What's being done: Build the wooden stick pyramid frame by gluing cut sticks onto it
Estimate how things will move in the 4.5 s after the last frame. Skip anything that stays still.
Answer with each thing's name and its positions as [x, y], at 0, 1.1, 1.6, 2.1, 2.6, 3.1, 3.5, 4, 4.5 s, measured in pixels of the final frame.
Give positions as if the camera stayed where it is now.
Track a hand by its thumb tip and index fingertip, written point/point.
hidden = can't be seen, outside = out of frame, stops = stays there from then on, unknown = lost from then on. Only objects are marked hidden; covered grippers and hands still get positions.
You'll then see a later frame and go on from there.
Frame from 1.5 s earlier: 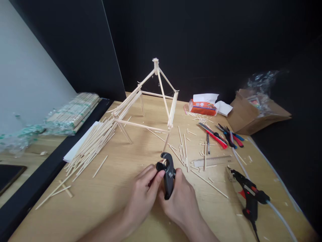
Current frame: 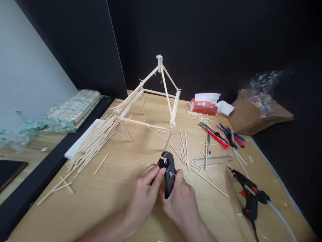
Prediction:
black and grey miter shears: [170, 176] [170, 175] [170, 175] [170, 175] [169, 174] [170, 173] [185, 166] [182, 169] [172, 174]
thin wooden stick: [158, 168] [157, 172] [156, 172] [156, 172] [156, 172] [157, 172] [155, 160] [156, 160] [157, 165]
left hand: [164, 172]/[163, 183] [165, 168]/[164, 179] [165, 168]/[164, 178] [165, 167]/[166, 176] [166, 166]/[166, 175] [166, 165]/[167, 175] [161, 160]/[164, 155] [161, 157]/[165, 152] [161, 164]/[165, 165]
right hand: [168, 187]/[172, 183] [168, 184]/[173, 182] [171, 187]/[172, 184] [171, 186]/[172, 184] [172, 187]/[173, 183] [174, 186]/[174, 182] [184, 179]/[188, 174] [179, 180]/[183, 169] [171, 185]/[175, 172]

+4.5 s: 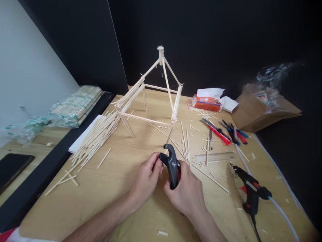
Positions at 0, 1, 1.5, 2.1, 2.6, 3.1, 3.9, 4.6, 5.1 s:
left hand: [162, 159]/[166, 160] [165, 167]/[170, 157] [165, 166]/[169, 165] [165, 167]/[167, 173] [165, 166]/[165, 176] [165, 165]/[166, 174] [166, 165]/[168, 173] [167, 164]/[170, 168] [166, 164]/[168, 171]
right hand: [172, 179]/[176, 167] [170, 180]/[174, 172] [170, 181]/[175, 176] stops

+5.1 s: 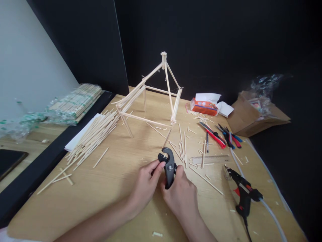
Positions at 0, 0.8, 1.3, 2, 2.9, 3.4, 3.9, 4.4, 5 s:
black and grey miter shears: [170, 170] [169, 170] [169, 170] [172, 166] [177, 172] [180, 171] [178, 171] [177, 175] [175, 175]
thin wooden stick: [156, 167] [155, 169] [155, 169] [156, 162] [155, 155] [156, 158] [159, 162] [162, 168] [164, 164]
left hand: [164, 164]/[166, 172] [165, 164]/[169, 165] [164, 164]/[168, 160] [162, 160]/[166, 158] [157, 155]/[162, 152] [161, 158]/[161, 160] [162, 162]/[166, 162] [160, 172]/[167, 166] [166, 178]/[166, 166]
right hand: [168, 179]/[173, 178] [170, 181]/[172, 179] [170, 182]/[172, 178] [177, 179]/[177, 174] [181, 186]/[184, 165] [184, 186]/[188, 161] [175, 181]/[181, 158] [172, 184]/[181, 159] [169, 184]/[178, 160]

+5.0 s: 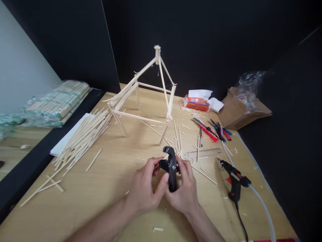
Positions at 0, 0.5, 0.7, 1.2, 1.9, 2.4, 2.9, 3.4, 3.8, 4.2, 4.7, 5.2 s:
thin wooden stick: [161, 161] [160, 160] [160, 160] [159, 161] [156, 167] [155, 169] [155, 169] [155, 169] [155, 169] [155, 167] stops
left hand: [164, 175]/[164, 163] [163, 166]/[162, 166] [163, 166]/[161, 165] [163, 166]/[161, 167] [162, 166]/[159, 169] [162, 166]/[160, 170] [161, 166]/[159, 170] [162, 164]/[159, 168] [161, 166]/[160, 170] [161, 165]/[160, 167] stops

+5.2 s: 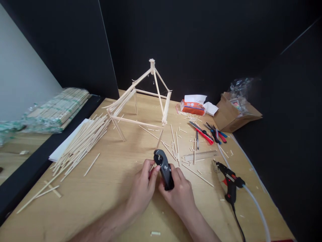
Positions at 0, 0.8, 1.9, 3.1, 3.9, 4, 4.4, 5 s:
black and grey miter shears: [166, 171] [171, 165] [172, 178] [169, 175] [169, 174] [168, 173] stops
thin wooden stick: [152, 169] [150, 160] [156, 169] [155, 170] [153, 169] stops
left hand: [158, 167]/[157, 169] [154, 160]/[152, 161] [156, 169]/[161, 168] [161, 170]/[161, 169] [161, 169]/[160, 170] stops
right hand: [165, 179]/[169, 165] [176, 174]/[177, 161] [168, 187]/[176, 164] [166, 185]/[174, 162] [167, 185]/[173, 161] [167, 184]/[173, 161] stops

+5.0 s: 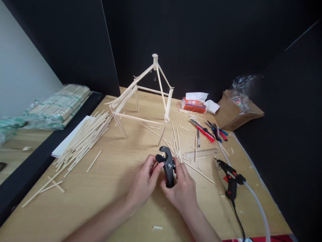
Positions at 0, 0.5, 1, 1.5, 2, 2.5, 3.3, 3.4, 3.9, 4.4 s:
black and grey miter shears: [169, 168] [168, 168] [168, 168] [169, 168] [169, 169] [169, 170] [169, 168] [168, 168] [168, 166] [171, 160]
thin wooden stick: [154, 166] [154, 165] [154, 166] [155, 166] [154, 167] [155, 168] [155, 166] [154, 165] [154, 163] [132, 165]
left hand: [162, 164]/[160, 167] [161, 163]/[160, 166] [161, 163]/[159, 168] [161, 162]/[160, 167] [161, 162]/[160, 168] [161, 164]/[161, 168] [160, 162]/[160, 166] [161, 162]/[160, 166] [161, 161]/[161, 164] [149, 153]/[149, 155]
right hand: [168, 178]/[174, 158] [167, 177]/[173, 158] [167, 177]/[172, 160] [167, 176]/[172, 160] [167, 177]/[173, 161] [167, 177]/[173, 162] [167, 177]/[171, 164] [167, 177]/[171, 164] [169, 176]/[171, 165] [178, 173]/[179, 156]

